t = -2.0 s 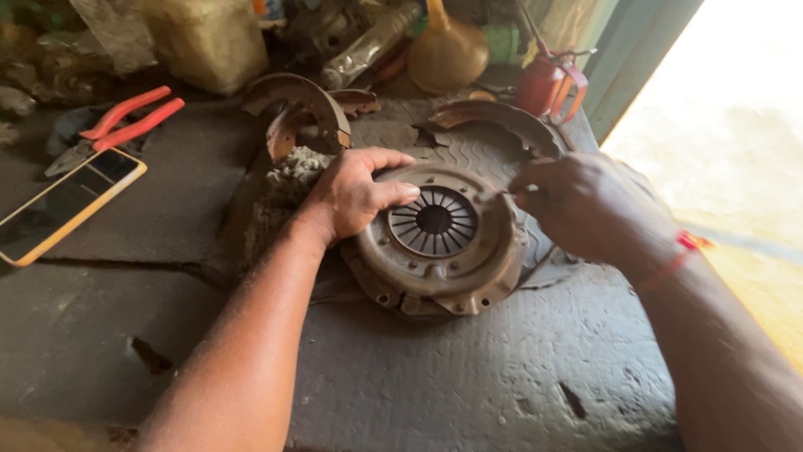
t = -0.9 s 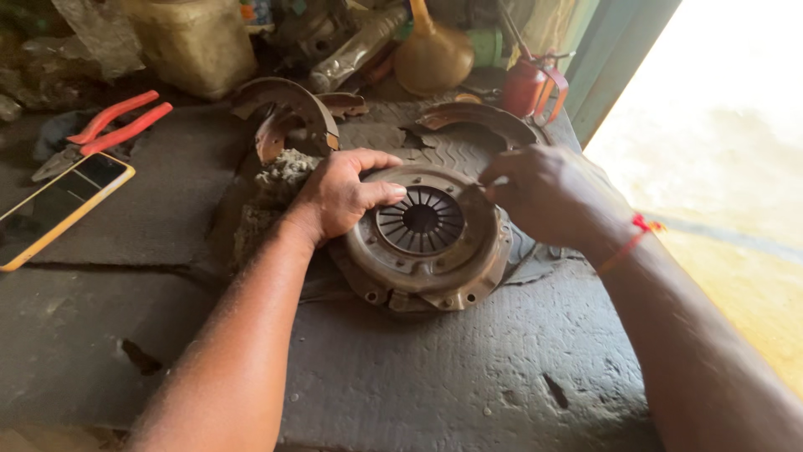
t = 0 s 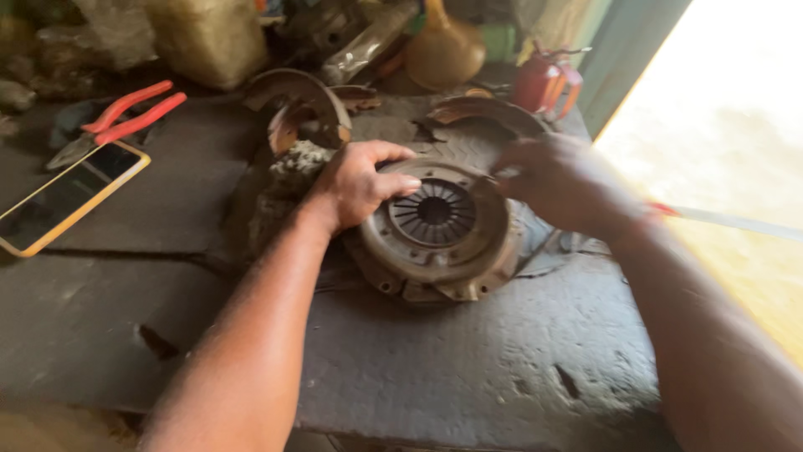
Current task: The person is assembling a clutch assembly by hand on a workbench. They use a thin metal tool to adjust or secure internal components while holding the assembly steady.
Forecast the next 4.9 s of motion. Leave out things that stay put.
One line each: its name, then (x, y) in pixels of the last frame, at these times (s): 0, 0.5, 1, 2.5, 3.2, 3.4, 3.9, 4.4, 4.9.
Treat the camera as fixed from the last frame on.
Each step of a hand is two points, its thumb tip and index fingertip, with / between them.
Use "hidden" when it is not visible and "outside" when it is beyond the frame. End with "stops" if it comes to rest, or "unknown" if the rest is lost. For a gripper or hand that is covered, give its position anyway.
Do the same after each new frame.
round metal clutch pressure plate: (434, 226) (445, 233) (448, 214) (423, 206) stops
long flat hacksaw blade: (688, 213) (627, 257) (632, 252) (641, 250) (691, 287) (683, 267) (688, 281) (682, 264) (677, 255)
left hand: (409, 182)/(410, 162) (505, 256)/(456, 203) (488, 294)/(480, 203) (487, 184)/(440, 143) (488, 189)/(446, 135) (487, 189)/(445, 136) (488, 183)/(445, 132) (493, 184)/(452, 131) (482, 200)/(452, 144)
right hand: (503, 188)/(501, 180) (525, 165)/(525, 149) (534, 162)/(531, 142) (532, 171)/(531, 143) (536, 225)/(529, 212) (531, 218)/(530, 219) (531, 223)/(524, 214) (536, 202)/(526, 200) (533, 206)/(520, 197)

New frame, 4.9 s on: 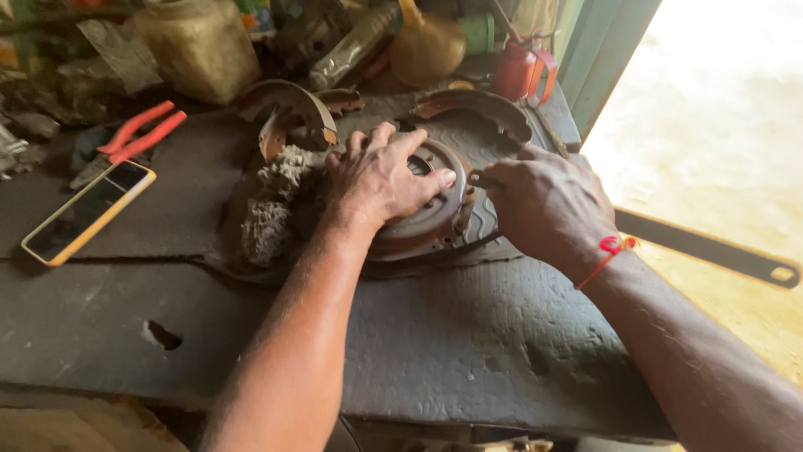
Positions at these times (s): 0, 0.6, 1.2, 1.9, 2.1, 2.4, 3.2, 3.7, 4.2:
round metal clutch pressure plate: (401, 197) (401, 211) (400, 208) (408, 204) (410, 199) (403, 206) (402, 215) (399, 211) (394, 207)
long flat hacksaw blade: (632, 223) (648, 259) (643, 227) (657, 240) (653, 237) (643, 245) (635, 199) (634, 206) (623, 173)
right hand: (493, 190)/(483, 182) (503, 218)/(492, 206) (498, 206)/(491, 199) (506, 207)/(504, 203) (511, 205)/(503, 209) (506, 210)/(495, 213) (493, 188)/(491, 191) (495, 195)/(486, 196) (487, 180)/(483, 182)

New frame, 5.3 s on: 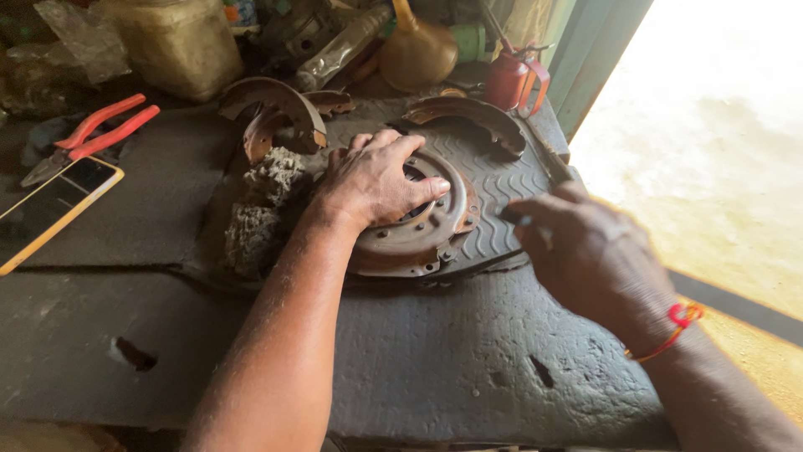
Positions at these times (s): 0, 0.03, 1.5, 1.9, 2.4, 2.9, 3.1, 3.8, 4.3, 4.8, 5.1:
long flat hacksaw blade: (688, 288) (691, 280) (666, 287) (659, 285) (658, 298) (652, 285) (653, 282) (657, 281) (650, 285) (642, 282) (603, 152)
right hand: (520, 226)/(507, 216) (517, 227)/(505, 216) (521, 215)/(508, 203) (509, 228)/(494, 218) (502, 239)/(496, 229) (508, 244)/(499, 233) (508, 245)/(498, 236) (512, 234)/(512, 242) (505, 238)/(500, 242) (520, 220)/(492, 202) (510, 211)/(481, 215)

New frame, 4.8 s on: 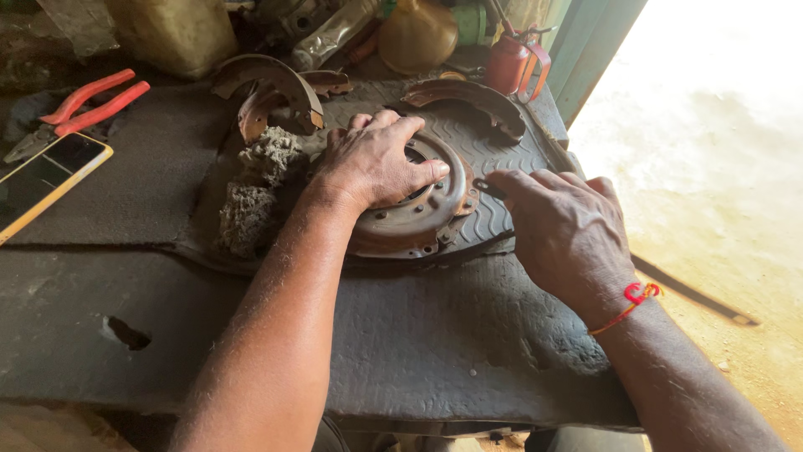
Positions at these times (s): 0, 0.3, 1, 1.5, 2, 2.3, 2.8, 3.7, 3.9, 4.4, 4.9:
round metal clutch pressure plate: (400, 192) (402, 191) (380, 197) (390, 193) stops
long flat hacksaw blade: (640, 265) (607, 134) (562, 65) (486, 58) (500, 68) (532, 65) (524, 50) (475, 79) (487, 72) (505, 67) (500, 72)
left hand: (445, 174)/(418, 121) (447, 173)/(422, 119) (469, 155)/(459, 119) (502, 156)/(507, 156) (490, 151)/(479, 151) (487, 158)/(470, 153) (445, 122)/(447, 114) (446, 128)/(447, 122) stops
right hand: (521, 201)/(493, 183) (511, 192)/(482, 196) (659, 24)/(638, 2) (464, 102)/(465, 91) (494, 106)/(498, 105) (485, 118)/(482, 97) (486, 94)/(484, 90) (448, 166)/(466, 149) (455, 172)/(475, 173) (455, 158)/(470, 164) (468, 163)/(482, 176)

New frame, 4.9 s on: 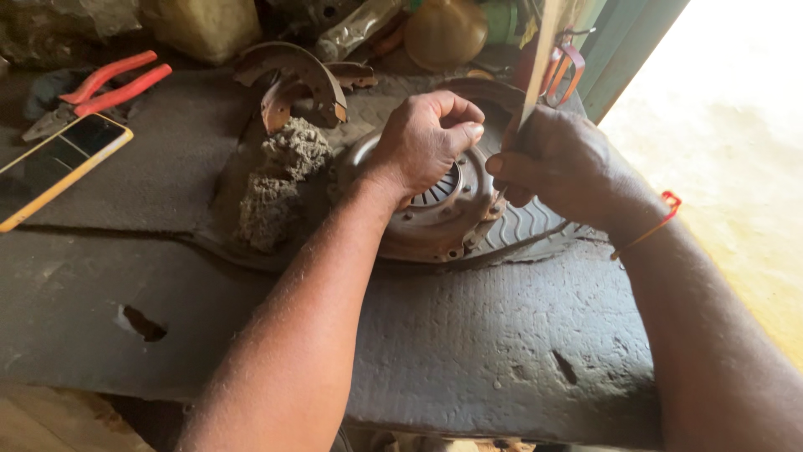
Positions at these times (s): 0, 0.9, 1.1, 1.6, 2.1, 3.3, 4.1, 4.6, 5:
long flat hacksaw blade: (540, 69) (546, 72) (537, 71) (537, 71) (548, 75) (584, 75) (530, 84) (528, 82) (553, 86)
right hand: (498, 164)/(512, 178) (492, 149)/(505, 148) (487, 153)/(503, 153) (498, 156)/(506, 169) (508, 152)/(511, 148) (513, 157)/(519, 151) (499, 190)/(515, 182) (500, 190)/(515, 180) (490, 186)/(499, 175)

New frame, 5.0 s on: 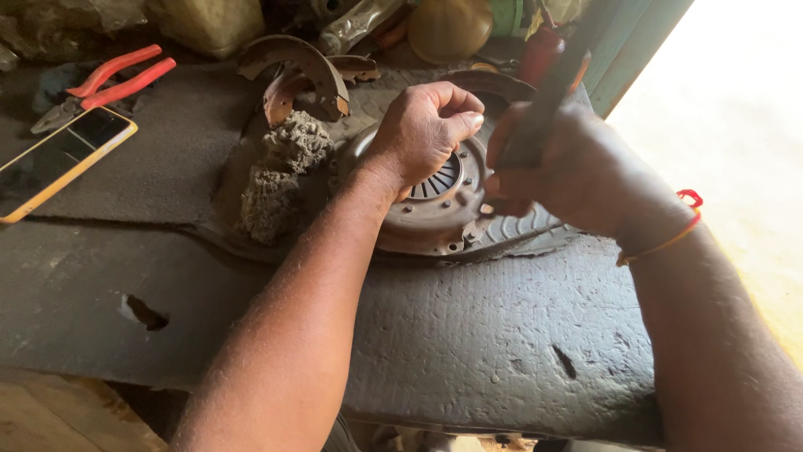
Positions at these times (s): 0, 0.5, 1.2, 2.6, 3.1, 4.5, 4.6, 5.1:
long flat hacksaw blade: (561, 78) (581, 68) (593, 76) (551, 96) (554, 86) (549, 101) (558, 84) (554, 95)
right hand: (496, 180)/(506, 169) (514, 154)/(519, 144) (512, 145)/(523, 135) (500, 159)/(509, 151) (494, 164)/(508, 170) (489, 168)/(510, 164) (495, 172)/(517, 165) (494, 173)/(517, 168)

